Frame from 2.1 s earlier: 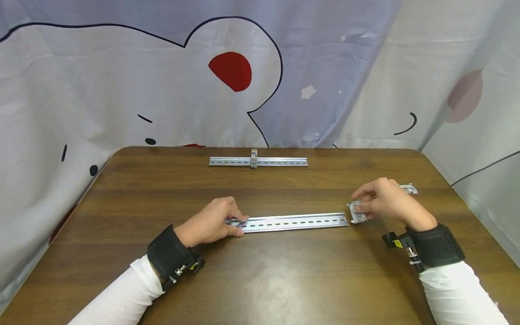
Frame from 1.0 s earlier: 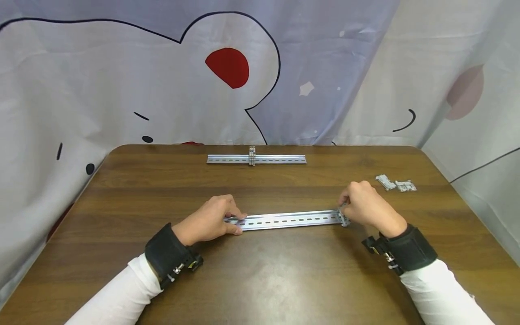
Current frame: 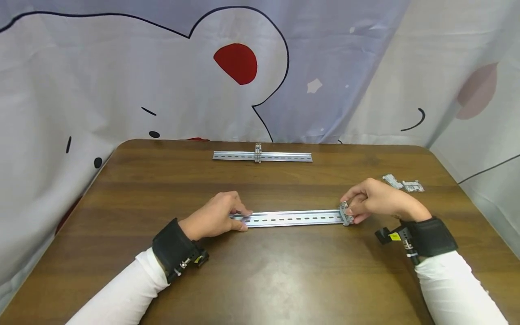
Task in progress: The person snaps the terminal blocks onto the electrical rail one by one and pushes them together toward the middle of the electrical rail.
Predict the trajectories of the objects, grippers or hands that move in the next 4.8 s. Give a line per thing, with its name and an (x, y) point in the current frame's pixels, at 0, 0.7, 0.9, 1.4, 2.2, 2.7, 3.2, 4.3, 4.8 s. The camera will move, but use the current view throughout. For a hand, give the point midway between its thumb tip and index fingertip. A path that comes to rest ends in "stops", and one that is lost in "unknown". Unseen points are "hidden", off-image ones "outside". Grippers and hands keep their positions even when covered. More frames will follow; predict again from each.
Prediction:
gray terminal block: (345, 214) (309, 215) (296, 215) (283, 217) stops
gray terminal block: (392, 181) (392, 181) (392, 181) (392, 181) (392, 181) (392, 181) hidden (375, 195) (366, 212)
right hand: (340, 207) (304, 209) (292, 210) (279, 211) (298, 201) (348, 181) (368, 179) (369, 193) (361, 209)

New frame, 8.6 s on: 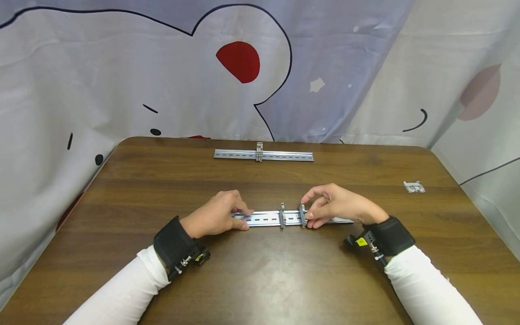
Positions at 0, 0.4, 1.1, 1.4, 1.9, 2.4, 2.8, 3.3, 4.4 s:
gray terminal block: (303, 215) (289, 215) stops
gray terminal block: (414, 187) (414, 187) (414, 187) (414, 187) (414, 187) (414, 187) (414, 187) (413, 187) (410, 196)
right hand: (301, 210) (288, 209) (284, 209) (284, 208) (301, 199) (345, 192) (395, 197) (403, 185) (406, 197)

